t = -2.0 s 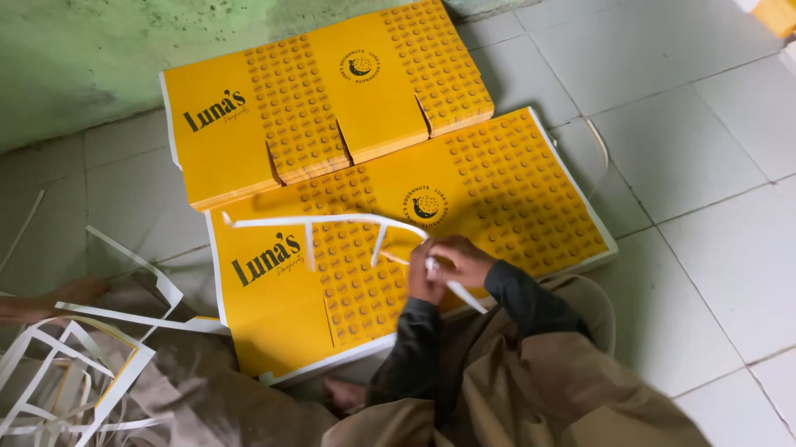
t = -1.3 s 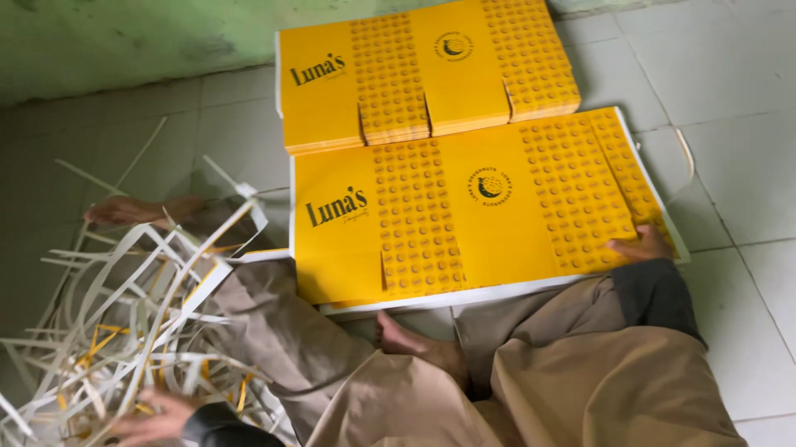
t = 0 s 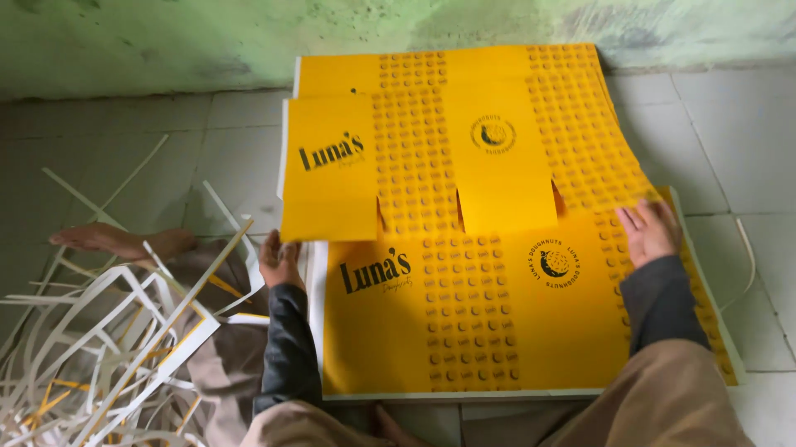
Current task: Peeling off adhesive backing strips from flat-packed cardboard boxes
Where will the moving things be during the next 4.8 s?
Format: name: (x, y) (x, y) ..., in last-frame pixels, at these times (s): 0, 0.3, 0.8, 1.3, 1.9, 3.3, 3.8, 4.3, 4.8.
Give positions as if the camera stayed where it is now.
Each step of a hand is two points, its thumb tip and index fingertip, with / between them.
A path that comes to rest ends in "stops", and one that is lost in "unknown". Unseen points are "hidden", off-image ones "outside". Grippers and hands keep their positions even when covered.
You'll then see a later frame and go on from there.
yellow Luna's flat box sheet: (454, 159) (454, 121) (455, 113) (458, 119) (439, 145) stops
yellow Luna's flat box sheet: (512, 308) (512, 308) (512, 308) (512, 308) (512, 308) (527, 334) (509, 320) (470, 351) (470, 351)
long white backing strip: hidden hidden hidden hidden (328, 297) (365, 371) (358, 374) (352, 355) (312, 412)
left hand: (290, 245)/(273, 234) (295, 207)/(284, 193) (322, 192)/(289, 181) (324, 205)/(286, 195) (351, 344)/(320, 318) (330, 342)/(330, 344) (354, 356)/(354, 353) (363, 373)/(358, 373) (336, 417)/(318, 397)
right hand: (640, 201)/(646, 208) (618, 171)/(641, 167) (609, 167)/(637, 161) (618, 181)/(657, 169) (450, 347)/(445, 320) (373, 351)/(368, 319) (357, 262)/(355, 239) (404, 320)/(402, 289) (401, 359)/(409, 318)

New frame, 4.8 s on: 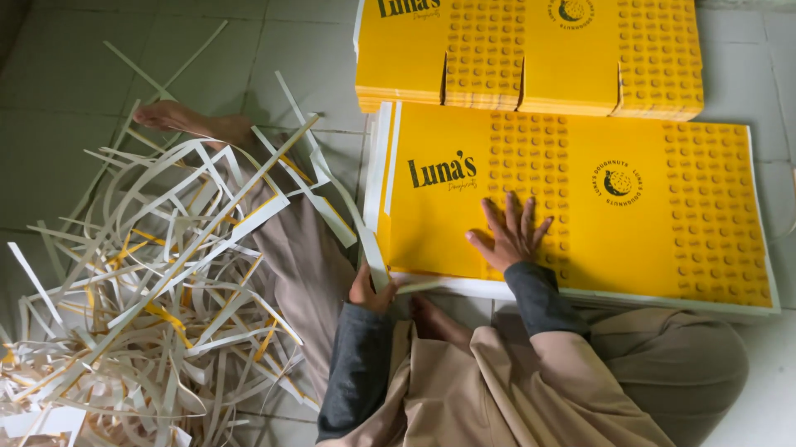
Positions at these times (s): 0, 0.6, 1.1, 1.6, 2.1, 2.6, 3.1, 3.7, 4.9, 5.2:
yellow Luna's flat box sheet: (567, 202) (558, 205) (525, 194) stops
long white backing strip: (381, 273) (390, 275) (406, 257) (442, 281) (472, 244) (496, 284) (498, 268) (501, 264) (475, 278) (477, 281)
left hand: (402, 280)/(384, 265) (454, 284)/(440, 255) (482, 272)/(488, 276) (502, 305)/(503, 307) (489, 247)/(498, 244) (643, 301)/(621, 273) (663, 276)/(668, 275) (656, 267)/(652, 248) (669, 269)/(663, 237) (671, 270)/(665, 239)
right hand: (471, 235)/(484, 200) (572, 240)/(589, 210) (534, 250)/(548, 212) (552, 260)/(551, 228) (639, 233)/(640, 213) (668, 277)/(689, 251) (699, 266)/(703, 247) (730, 271)/(716, 249) (713, 208)/(716, 213) (775, 224)/(765, 224)

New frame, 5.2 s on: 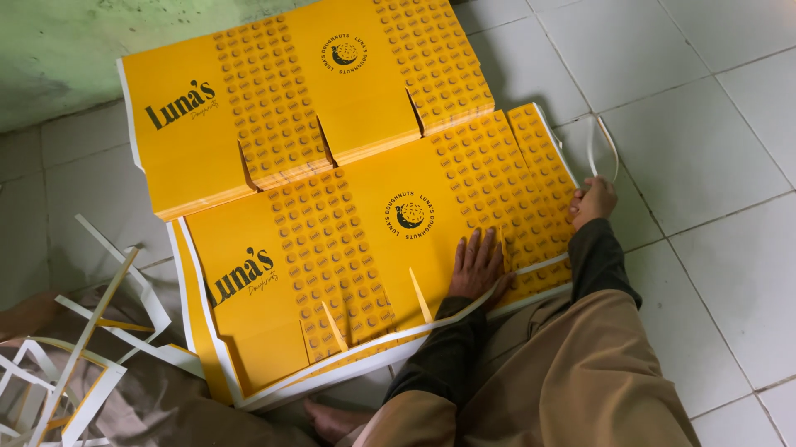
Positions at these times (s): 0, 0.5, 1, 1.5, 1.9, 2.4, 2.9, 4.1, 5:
yellow Luna's flat box sheet: (373, 238) (373, 238) (393, 244) (400, 243) (397, 220) (330, 133) (303, 76) (292, 94) (292, 94)
long white backing strip: (371, 344) (324, 241) (59, 432) hidden hidden hidden hidden hidden hidden
left hand: (520, 269)/(503, 241) (414, 258)/(411, 253) outside (256, 355)/(221, 348) (249, 356)/(224, 345) (173, 259)/(162, 254) (179, 192)/(146, 189) (216, 218)/(158, 210) (235, 330)/(226, 324)
right hand: (596, 177)/(590, 180) (473, 267)/(466, 249) (533, 267)/(570, 228) (571, 256)/(585, 238) (586, 227)/(591, 218) (511, 132)/(507, 133) (469, 80)/(478, 71) (459, 104)/(486, 79) (314, 368)/(297, 350)

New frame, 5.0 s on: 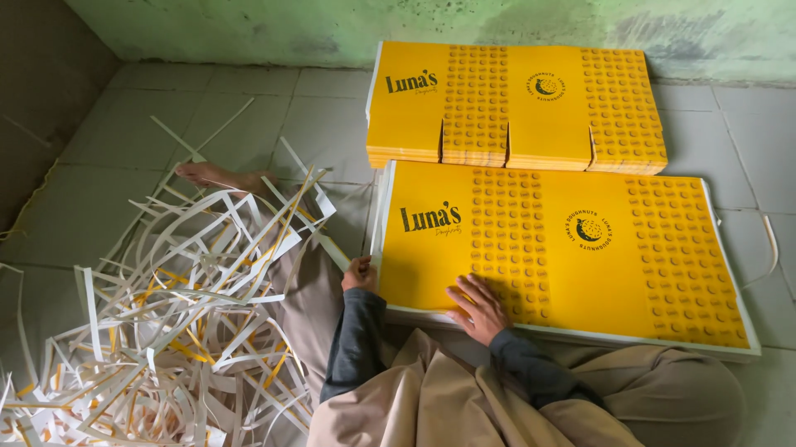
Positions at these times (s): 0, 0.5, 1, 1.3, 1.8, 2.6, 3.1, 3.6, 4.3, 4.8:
yellow Luna's flat box sheet: (547, 251) (547, 250) (537, 241) (539, 237) (542, 246) (536, 249) (520, 244) (511, 239) stops
long white backing strip: (379, 267) (396, 318) (390, 311) (353, 259) (373, 280) (378, 285) (342, 292) (361, 303) (401, 282) (408, 270)
left hand: (376, 263)/(371, 255) (392, 277)/(382, 269) (383, 265)/(376, 262) (350, 261)/(349, 264) (387, 294)/(376, 288) (370, 305)/(372, 295) (374, 323)/(395, 296) (462, 313)/(464, 324) (450, 300)/(452, 302) (489, 303)/(480, 291)
right hand: (447, 314)/(443, 291) (472, 328)/(461, 327) (412, 274)/(405, 252) (393, 257)/(392, 229) (385, 200)/(385, 182) (448, 298)/(443, 264) (420, 293)/(421, 254) (463, 294)/(465, 261) (523, 314)/(513, 293) (514, 334)/(512, 298)

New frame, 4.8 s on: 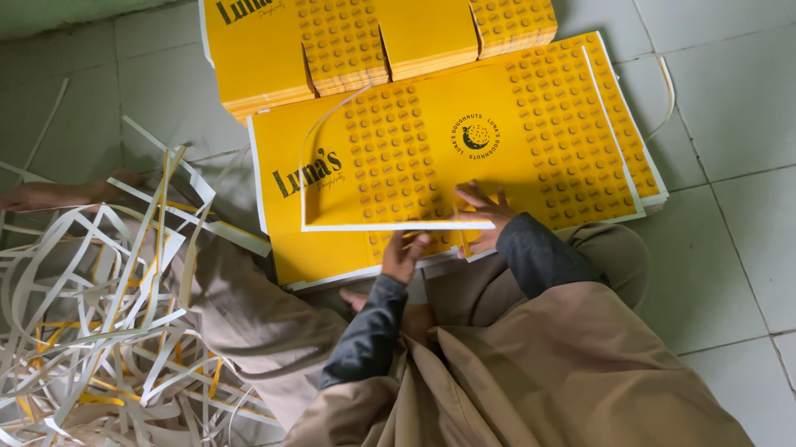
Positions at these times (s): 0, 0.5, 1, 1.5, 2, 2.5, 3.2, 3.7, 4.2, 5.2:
long white backing strip: (336, 227) (345, 241) (347, 248) (341, 241) stops
short white backing strip: hidden hidden hidden (569, 223) (581, 193) (610, 164) (607, 120) (597, 103) (603, 155) (642, 165)
left hand: (426, 235)/(417, 224) (485, 251)/(487, 250) (451, 225)/(451, 209) (539, 233)/(539, 191) (541, 223)/(540, 191) (550, 217)/(545, 183) (552, 211)/(555, 175) (549, 212)/(551, 176) (548, 216)/(548, 181) (469, 200)/(472, 176)
right hand: (461, 256)/(451, 219) (536, 217)/(529, 173) (540, 216)/(537, 181) (542, 231)/(537, 195) (598, 203)/(597, 198) (611, 188)/(622, 184) (611, 138)/(621, 138) (598, 117)/(611, 116) (598, 154)/(598, 150) (661, 195)/(665, 185)

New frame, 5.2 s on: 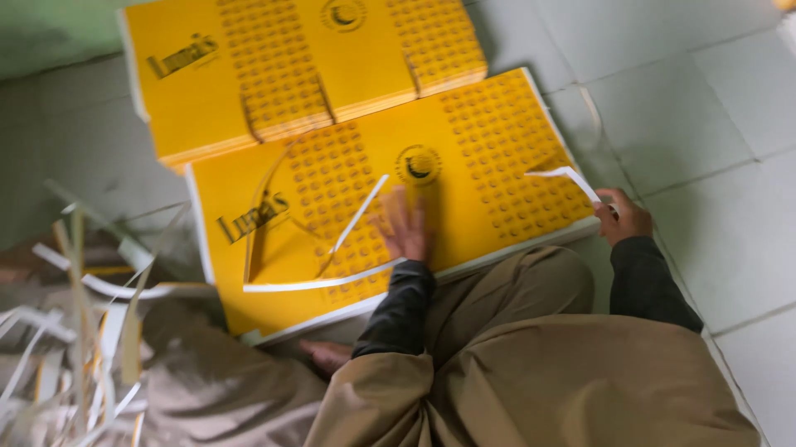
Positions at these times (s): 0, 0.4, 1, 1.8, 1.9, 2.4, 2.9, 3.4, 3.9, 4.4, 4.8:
yellow Luna's flat box sheet: (386, 199) (386, 199) (386, 199) (383, 183) (375, 188) (370, 152) (320, 73) (300, 4) (311, 38) stops
long white backing strip: (284, 287) (250, 312) outside hidden hidden hidden hidden hidden hidden hidden hidden
short white backing strip: (572, 178) (333, 235) hidden hidden hidden hidden hidden hidden hidden hidden hidden
left hand: (419, 223)/(419, 201) (334, 249)/(330, 249) (19, 421)/outside (256, 267)/(224, 269) (248, 280)/(217, 270) (201, 279)/(189, 271) (182, 187)/(168, 179) (170, 117)/(154, 110) (221, 193)/(183, 183) (276, 274)/(253, 262) (269, 272)/(260, 271)
right hand: (592, 204)/(595, 194) (369, 250)/(351, 237) (481, 209)/(482, 181) (529, 197)/(561, 187) (531, 197)/(563, 184) (571, 167)/(583, 155) (487, 76)/(497, 71) (471, 22)/(485, 10) (432, 111)/(440, 88) (316, 327)/(292, 293) (339, 314)/(335, 311)

